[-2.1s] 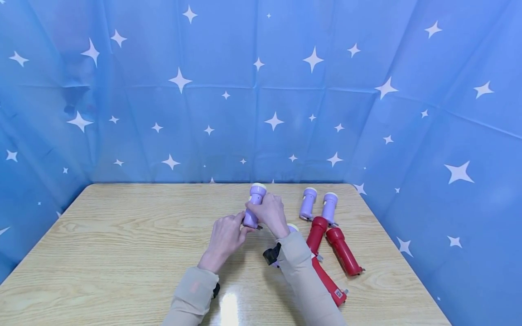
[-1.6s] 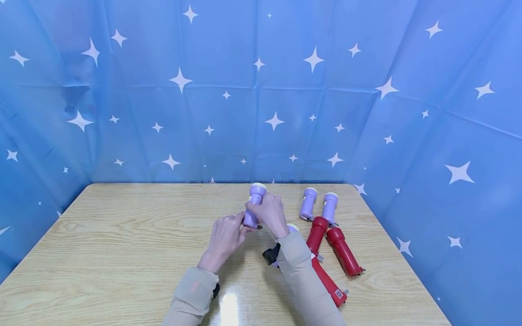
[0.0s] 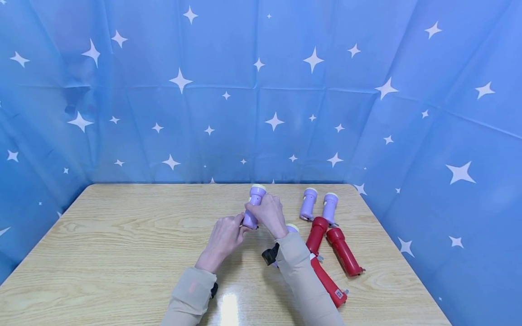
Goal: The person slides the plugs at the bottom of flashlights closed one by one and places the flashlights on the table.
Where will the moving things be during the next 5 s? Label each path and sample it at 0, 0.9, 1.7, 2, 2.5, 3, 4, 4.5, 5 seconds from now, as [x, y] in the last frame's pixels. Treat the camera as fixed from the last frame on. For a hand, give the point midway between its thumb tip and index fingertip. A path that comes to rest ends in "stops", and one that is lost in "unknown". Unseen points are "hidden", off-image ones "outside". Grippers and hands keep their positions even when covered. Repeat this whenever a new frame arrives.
purple flashlight: [254, 206] [253, 208] [254, 209] [254, 209] [241, 208] [191, 222] [175, 233] stops
left hand: [252, 226] [253, 227] [252, 228] [252, 227] [234, 223] [174, 212] unknown
right hand: [258, 207] [257, 208] [257, 208] [257, 208] [244, 205] [195, 220] [180, 233] [229, 216] [280, 228]

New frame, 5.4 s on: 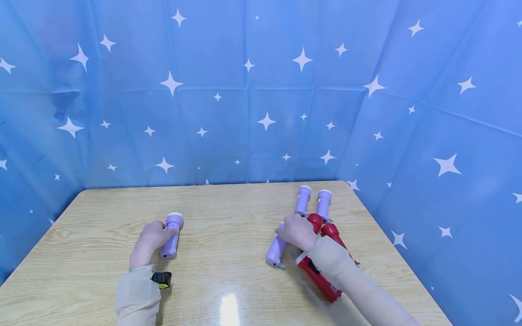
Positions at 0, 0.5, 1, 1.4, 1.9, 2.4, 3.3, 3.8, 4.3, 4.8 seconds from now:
purple flashlight: [278, 245] [277, 245] [274, 241] [273, 238] [269, 233] [266, 224] [265, 216] stops
left hand: [176, 230] [175, 229] [173, 229] [173, 228] [182, 224] [208, 217] [265, 229] [269, 229] stops
right hand: [288, 234] [283, 237] [279, 240] [277, 237] [274, 231] [271, 223] [269, 214] stops

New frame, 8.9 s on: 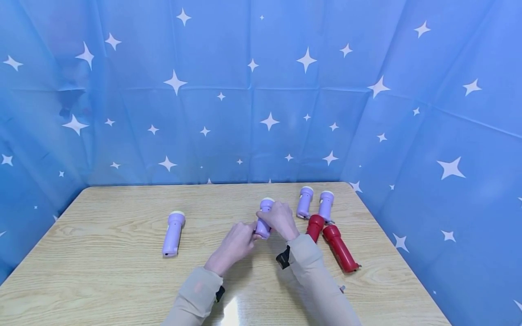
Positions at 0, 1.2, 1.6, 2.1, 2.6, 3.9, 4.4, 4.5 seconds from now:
purple flashlight: [265, 218] [263, 226] [240, 228] [199, 231] [190, 233] stops
left hand: [265, 237] [178, 228] [179, 234] stops
right hand: [269, 217] [267, 224] [244, 227] [202, 230] [193, 231] [217, 218] [277, 197] [287, 196]

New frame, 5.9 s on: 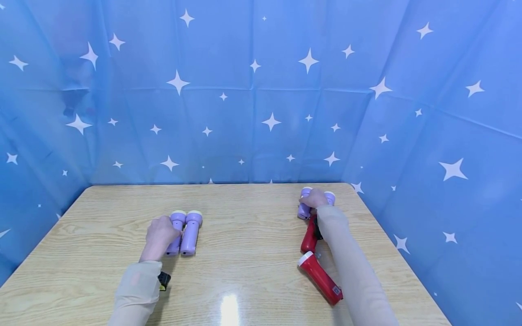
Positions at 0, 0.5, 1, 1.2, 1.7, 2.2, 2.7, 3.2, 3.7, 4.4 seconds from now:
purple flashlight: [305, 203] [305, 200] [301, 198] [301, 198] [297, 200] [288, 203] [281, 208] [275, 215] [272, 217] [271, 219]
left hand: [181, 235] [181, 236] [182, 235] [183, 234] [182, 232] [197, 221] [243, 219] [267, 229] [275, 234] [276, 237]
right hand: [310, 203] [310, 200] [307, 196] [306, 196] [302, 201] [295, 204] [286, 208] [280, 214] [277, 217] [276, 218]

